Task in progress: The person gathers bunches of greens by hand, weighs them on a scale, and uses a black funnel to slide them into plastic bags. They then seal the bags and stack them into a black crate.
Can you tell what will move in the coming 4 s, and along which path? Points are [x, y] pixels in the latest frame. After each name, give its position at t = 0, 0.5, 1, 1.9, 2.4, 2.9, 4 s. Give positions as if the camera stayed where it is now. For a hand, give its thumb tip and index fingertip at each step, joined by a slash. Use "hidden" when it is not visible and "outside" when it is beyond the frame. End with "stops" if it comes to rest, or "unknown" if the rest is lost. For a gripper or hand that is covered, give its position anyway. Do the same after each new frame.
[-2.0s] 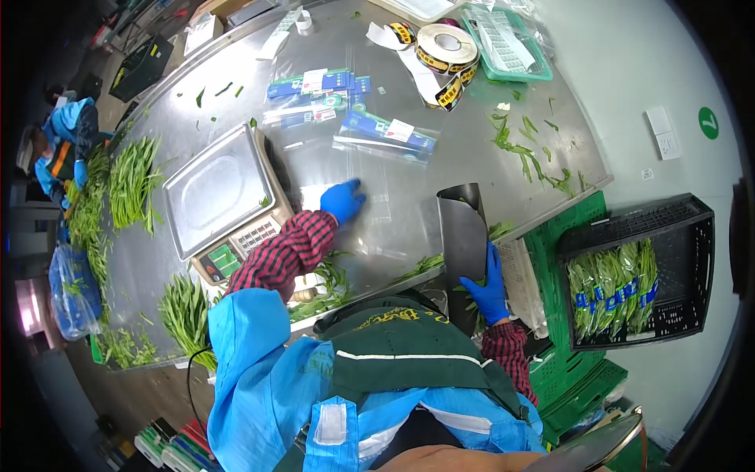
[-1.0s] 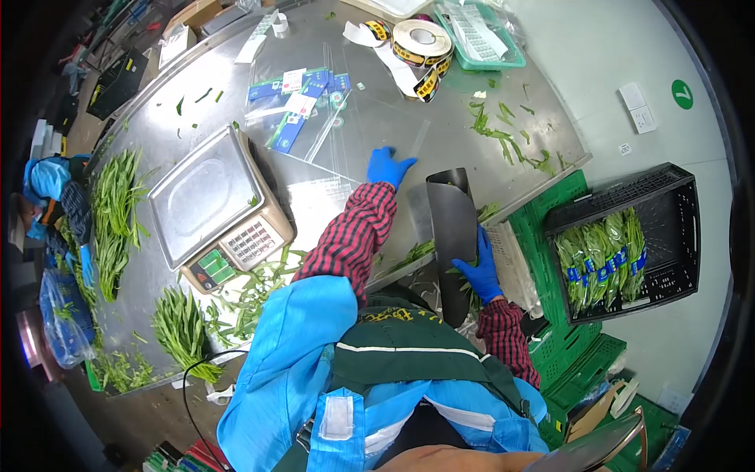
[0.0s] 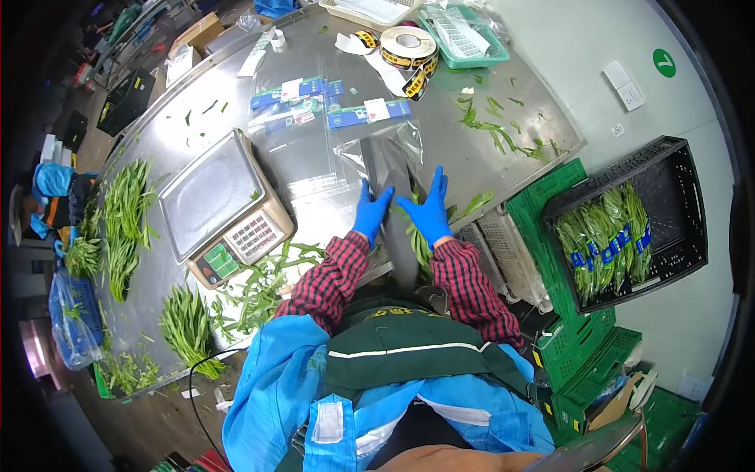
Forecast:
black funnel sheet: [393, 203] [375, 229] [372, 231] [348, 225] [344, 232] [313, 219] [326, 206]
clear plastic bag with blue label: [375, 136] [361, 175] [359, 191] [344, 182] [349, 200] [340, 203] [334, 200]
bunch of leafy greens: [418, 236] [370, 229] [360, 220] [344, 194] [343, 202] [329, 209] [336, 198]
left hand: [392, 193]/[371, 184] [338, 217]/[337, 203] [335, 251]/[335, 233] [321, 216]/[319, 195] [291, 171]/[285, 136] [216, 209]/[222, 116] [338, 243]/[293, 176]
right hand: [406, 199]/[445, 169] [403, 222]/[401, 221] [398, 259]/[398, 260] [394, 223]/[396, 224] [404, 166]/[396, 162] [390, 136]/[386, 145] [373, 229]/[360, 214]

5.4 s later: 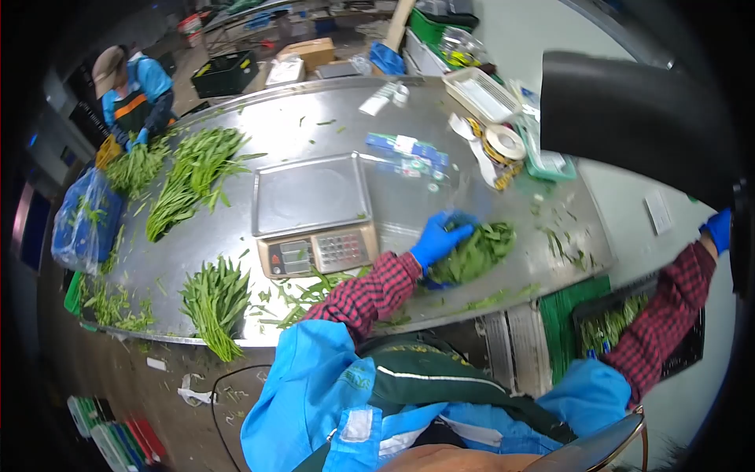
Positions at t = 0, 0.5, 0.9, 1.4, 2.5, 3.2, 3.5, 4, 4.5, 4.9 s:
black funnel sheet: [643, 124] [460, 192] stops
clear plastic bag with blue label: [470, 251] [460, 290] [464, 299] [464, 299] [466, 315] [476, 320] [459, 321] [463, 319] [448, 304] [446, 304]
bunch of leafy greens: [472, 253] [460, 276] [462, 283] [463, 286] [464, 294] [473, 306] [458, 303] [461, 305] [449, 305] [447, 304]
left hand: [473, 238]/[471, 215] [429, 319]/[425, 300] [419, 293]/[410, 280] [457, 260]/[457, 238] [440, 371]/[441, 372] [448, 379]/[454, 380] [423, 385]/[427, 383] [426, 366]/[436, 358] [407, 333]/[408, 338] [403, 336]/[406, 340]

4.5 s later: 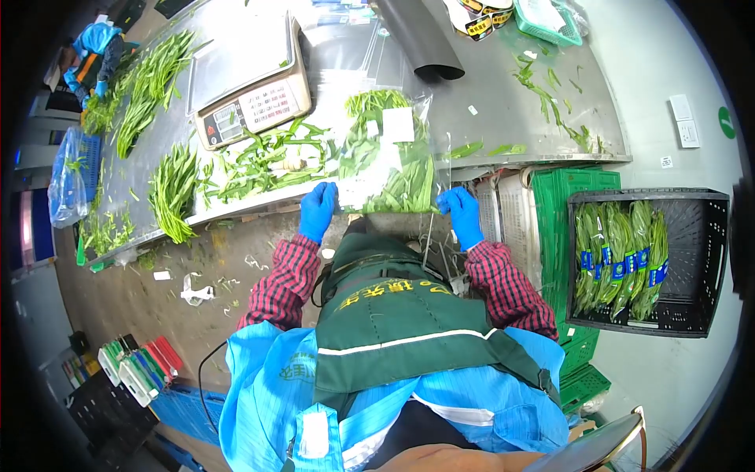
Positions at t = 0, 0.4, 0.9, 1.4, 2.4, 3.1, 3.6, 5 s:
clear plastic bag with blue label: [387, 153] [388, 155] [383, 146] [381, 143] [379, 138] [381, 136] [402, 101] [388, 66]
bunch of leafy greens: [387, 153] [388, 154] [383, 145] [380, 142] [379, 137] [381, 134] [400, 101] [388, 66]
left hand: [332, 186]/[336, 193] [332, 191]/[338, 197] [321, 190]/[331, 190] [330, 175]/[337, 183] [328, 172]/[322, 166] [327, 156]/[335, 130] [347, 124]/[363, 107] [348, 83]/[366, 76]
right hand: [449, 194]/[443, 200] [444, 199]/[439, 204] [445, 176]/[444, 172] [436, 152]/[433, 160] [427, 124]/[424, 132] [440, 162]/[423, 127] [462, 79]/[452, 89] [535, 176]/[530, 164]

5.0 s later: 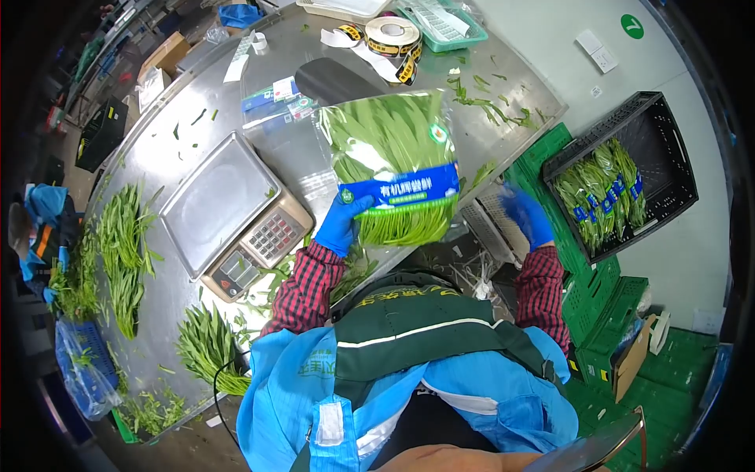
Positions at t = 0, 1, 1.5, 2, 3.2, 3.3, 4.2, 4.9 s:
clear plastic bag with blue label: [393, 168] [480, 142] [491, 138] [648, 178] [623, 158] [623, 159] [631, 176] [631, 176]
bunch of leafy greens: [393, 168] [481, 144] [493, 140] [648, 178] [622, 156] [622, 157] [631, 176] [631, 176]
left hand: [371, 201]/[377, 184] [459, 133]/[464, 124] [500, 147]/[496, 132] [626, 221]/[631, 199] [514, 231]/[511, 226] [504, 237]/[502, 234] [477, 387]/[445, 351] [282, 421]/[279, 413]
right hand: [529, 193]/[520, 185] [572, 220]/[565, 210] [548, 211]/[577, 175] [649, 222]/[660, 225] [632, 165]/[638, 161] [634, 166]/[640, 162] [456, 382]/[412, 399] [260, 366]/[263, 366]

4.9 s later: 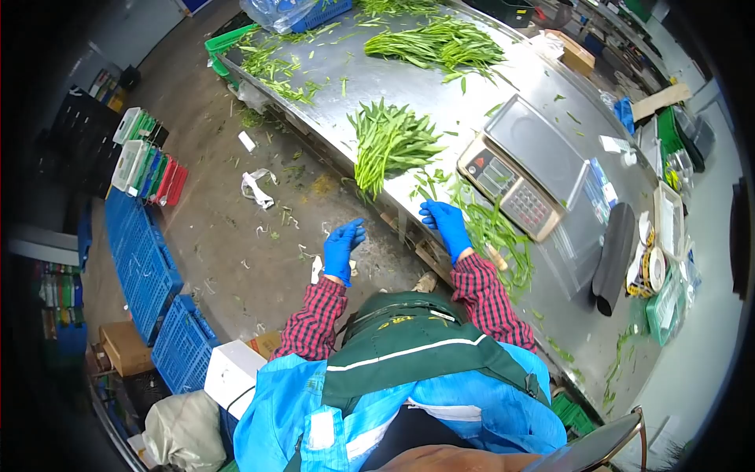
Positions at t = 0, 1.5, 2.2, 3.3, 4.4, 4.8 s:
bunch of leafy greens: [389, 144] [385, 94] [417, 105] [505, 111] [541, 145] [541, 145]
small bunch of leafy greens: [466, 50] [466, 50] [466, 50] [407, 65] [530, 136] [530, 136]
left hand: [352, 226]/[359, 222] [389, 85]/[407, 90] [400, 122]/[409, 126] [398, 69]/[399, 67] [484, 134]/[472, 124] [465, 135]/[459, 127]
right hand: [429, 204]/[423, 207] [448, 100]/[439, 102] [391, 108]/[394, 109] [487, 104]/[494, 105] [607, 271]/[620, 270] [578, 277]/[613, 272]

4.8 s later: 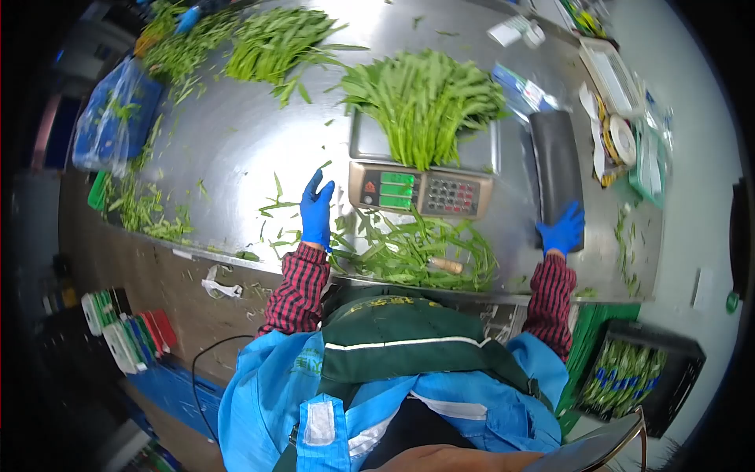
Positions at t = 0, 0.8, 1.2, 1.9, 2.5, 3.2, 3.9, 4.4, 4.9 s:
black funnel sheet: [557, 177] [570, 226] stops
bunch of leafy greens: [422, 106] [422, 106] [422, 106] [422, 106] [422, 106] [419, 104] [619, 210] [556, 199] [562, 211]
small bunch of leafy greens: [407, 109] [407, 109] [407, 109] [407, 109] [407, 109] [407, 101] [612, 198] [551, 193] [556, 206]
few stalks of greens: hidden hidden [287, 54] [388, 31] hidden hidden hidden hidden hidden
left hand: [331, 186]/[320, 174] [286, 86]/[284, 84] [290, 67]/[288, 67] [384, 94]/[388, 84] [351, 146]/[353, 135] [405, 106]/[411, 107] [585, 237]/[586, 225] [547, 232]/[541, 212] [558, 236]/[557, 223]
right hand: [542, 224]/[579, 203] [582, 278]/[582, 276] [558, 251]/[564, 245] [519, 256]/[523, 247] [488, 169]/[491, 158] [415, 113]/[412, 108] [572, 233]/[585, 217] [557, 256]/[572, 235] [590, 264]/[589, 257]

